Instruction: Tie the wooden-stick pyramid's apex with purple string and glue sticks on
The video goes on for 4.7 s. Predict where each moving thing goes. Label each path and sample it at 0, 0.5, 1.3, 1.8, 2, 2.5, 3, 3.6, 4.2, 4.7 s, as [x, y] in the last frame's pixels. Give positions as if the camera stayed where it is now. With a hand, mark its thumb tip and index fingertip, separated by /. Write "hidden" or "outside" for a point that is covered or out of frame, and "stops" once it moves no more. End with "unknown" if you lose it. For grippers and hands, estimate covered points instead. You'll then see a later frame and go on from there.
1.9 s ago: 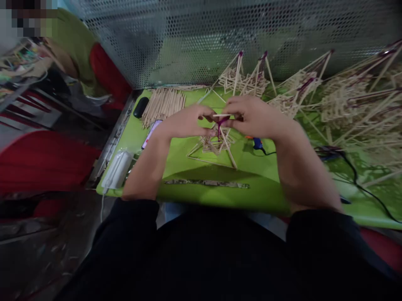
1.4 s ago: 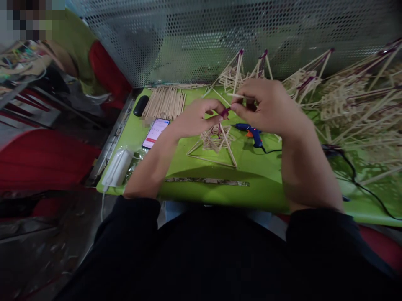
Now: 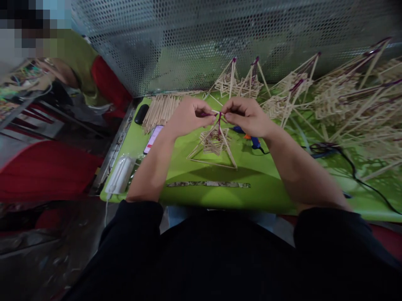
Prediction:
single wooden stick: hidden hidden hidden [250, 105] [229, 105] [229, 107] [228, 107] [223, 111] stops
left hand: [217, 119]/[211, 122] [218, 112]/[218, 123] [211, 120]/[216, 123] [212, 115]/[211, 123] [213, 115]/[213, 122] [215, 119]/[215, 124] [213, 118]/[212, 123] [214, 117]/[215, 118] [211, 114]/[210, 124] [216, 116]/[212, 122]
right hand: [218, 119]/[223, 118] [230, 116]/[223, 112] [238, 116]/[228, 117] [240, 112]/[237, 116] [219, 117]/[223, 120] [210, 122]/[215, 122] [215, 113]/[215, 118] [216, 116]/[215, 122] [214, 118]/[214, 124] [211, 118]/[217, 123]

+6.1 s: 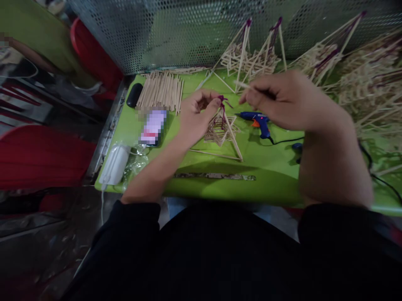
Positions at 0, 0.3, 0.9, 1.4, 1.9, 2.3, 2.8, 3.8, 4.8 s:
purple string: [222, 101] [222, 101] [221, 101] [222, 103] [223, 105] [222, 104] [222, 102] [224, 98] [225, 91]
single wooden stick: [254, 90] [241, 107] [241, 108] [241, 109] [240, 107] [239, 105] [243, 103] [249, 96] [249, 85]
left hand: [221, 98]/[217, 100] [222, 97]/[215, 99] [221, 99]/[216, 100] [221, 99]/[218, 99] [226, 103]/[222, 100] [224, 103]/[222, 100] [227, 106]/[224, 97] [228, 98]/[216, 102] [229, 101]/[217, 105]
right hand: [241, 96]/[245, 108] [234, 111]/[252, 118] [232, 111]/[252, 117] [233, 110]/[253, 117] [231, 109]/[244, 122] [231, 108]/[233, 120] [233, 105]/[230, 106] [242, 101]/[243, 105] [251, 81]/[242, 96]

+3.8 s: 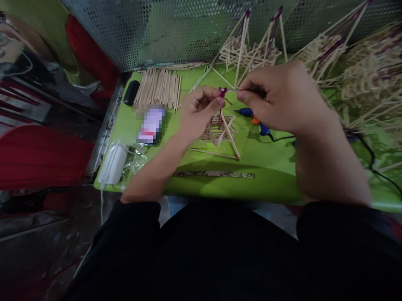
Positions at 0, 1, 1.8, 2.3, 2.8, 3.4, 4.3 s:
purple string: [222, 94] [222, 86] [220, 89] [220, 89] [220, 87] stops
single wooden stick: [248, 91] [247, 79] [248, 84] [247, 86] [249, 84] stops
left hand: [226, 94]/[214, 99] [227, 97]/[215, 101] [222, 88]/[215, 84] [224, 92]/[216, 87] [221, 94]/[218, 83] [223, 98]/[215, 83] [221, 84]/[217, 88]
right hand: [240, 96]/[242, 101] [249, 75]/[240, 91] [239, 85]/[235, 94] [238, 88]/[234, 93] [237, 84]/[231, 91] [239, 78]/[241, 90] [238, 81]/[234, 89]

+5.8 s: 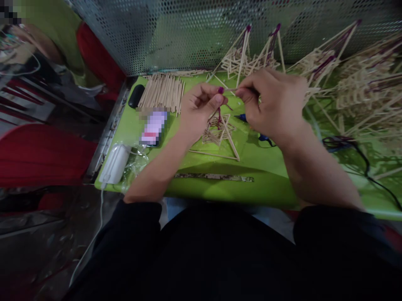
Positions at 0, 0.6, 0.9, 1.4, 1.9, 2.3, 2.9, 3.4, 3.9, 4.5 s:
single wooden stick: [246, 90] [244, 90] [244, 89] [245, 88] [249, 84] [246, 88] [247, 90] [249, 88] [244, 118] [230, 127]
left hand: [225, 91]/[214, 95] [225, 96]/[217, 93] [225, 94]/[221, 88] [226, 96]/[219, 82] [220, 109]/[219, 102] [224, 110]/[217, 108] [219, 115]/[222, 107] [224, 112]/[223, 109] [221, 109]/[219, 103] [236, 126]/[220, 132]
right hand: [239, 88]/[228, 94] [240, 89]/[234, 94] [239, 88]/[233, 93] [234, 89]/[237, 92] [234, 89]/[236, 92] [233, 91]/[233, 94] [232, 94]/[232, 94] [231, 97]/[236, 94] [227, 114]/[231, 115] [218, 121]/[227, 111]

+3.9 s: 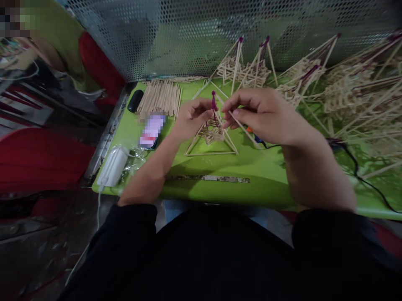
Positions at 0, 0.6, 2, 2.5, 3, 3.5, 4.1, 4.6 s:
wooden-stick star pyramid: [212, 135] [211, 136] [211, 136] [211, 136] [211, 136] [214, 140] [218, 144] [218, 144]
purple string: [214, 101] [213, 100] [211, 102] [210, 99] [212, 104] [215, 105] [222, 111] [221, 112]
single wooden stick: [236, 120] [225, 129] [220, 135] [217, 134] [203, 115] [189, 100] [201, 107] [199, 107]
left hand: [216, 113]/[214, 107] [230, 128]/[215, 134] [210, 92]/[205, 105] [222, 105]/[210, 123] [208, 113]/[203, 122] [199, 99]/[197, 104] [199, 113]/[203, 105] [198, 112]/[197, 103]
right hand: [221, 117]/[225, 118] [213, 124]/[221, 114] [207, 127]/[215, 119] [204, 121]/[225, 111] [206, 120]/[207, 108] [212, 121]/[212, 122] [258, 102]/[253, 114] [243, 128]/[257, 133]

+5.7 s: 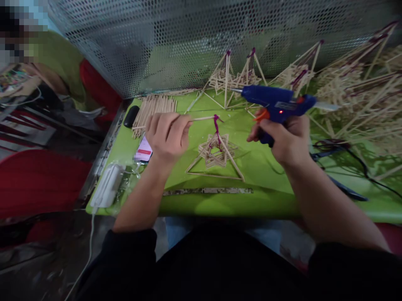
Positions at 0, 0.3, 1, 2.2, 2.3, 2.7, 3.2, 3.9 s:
purple string: [216, 124] [217, 124] [219, 125] [215, 136] stops
single wooden stick: [192, 120] [193, 120] [196, 122] [197, 148] stops
blue hot glue gun: [276, 104] [296, 111] [272, 147] [278, 132] [281, 132] [284, 132] [299, 124] [292, 128]
right hand: [252, 120]/[253, 123] [268, 120]/[255, 126] [258, 150]/[246, 147] [251, 141]/[252, 141] [254, 141]/[254, 140] [257, 141]/[256, 141] [268, 136]/[266, 137] [265, 141]/[262, 140]

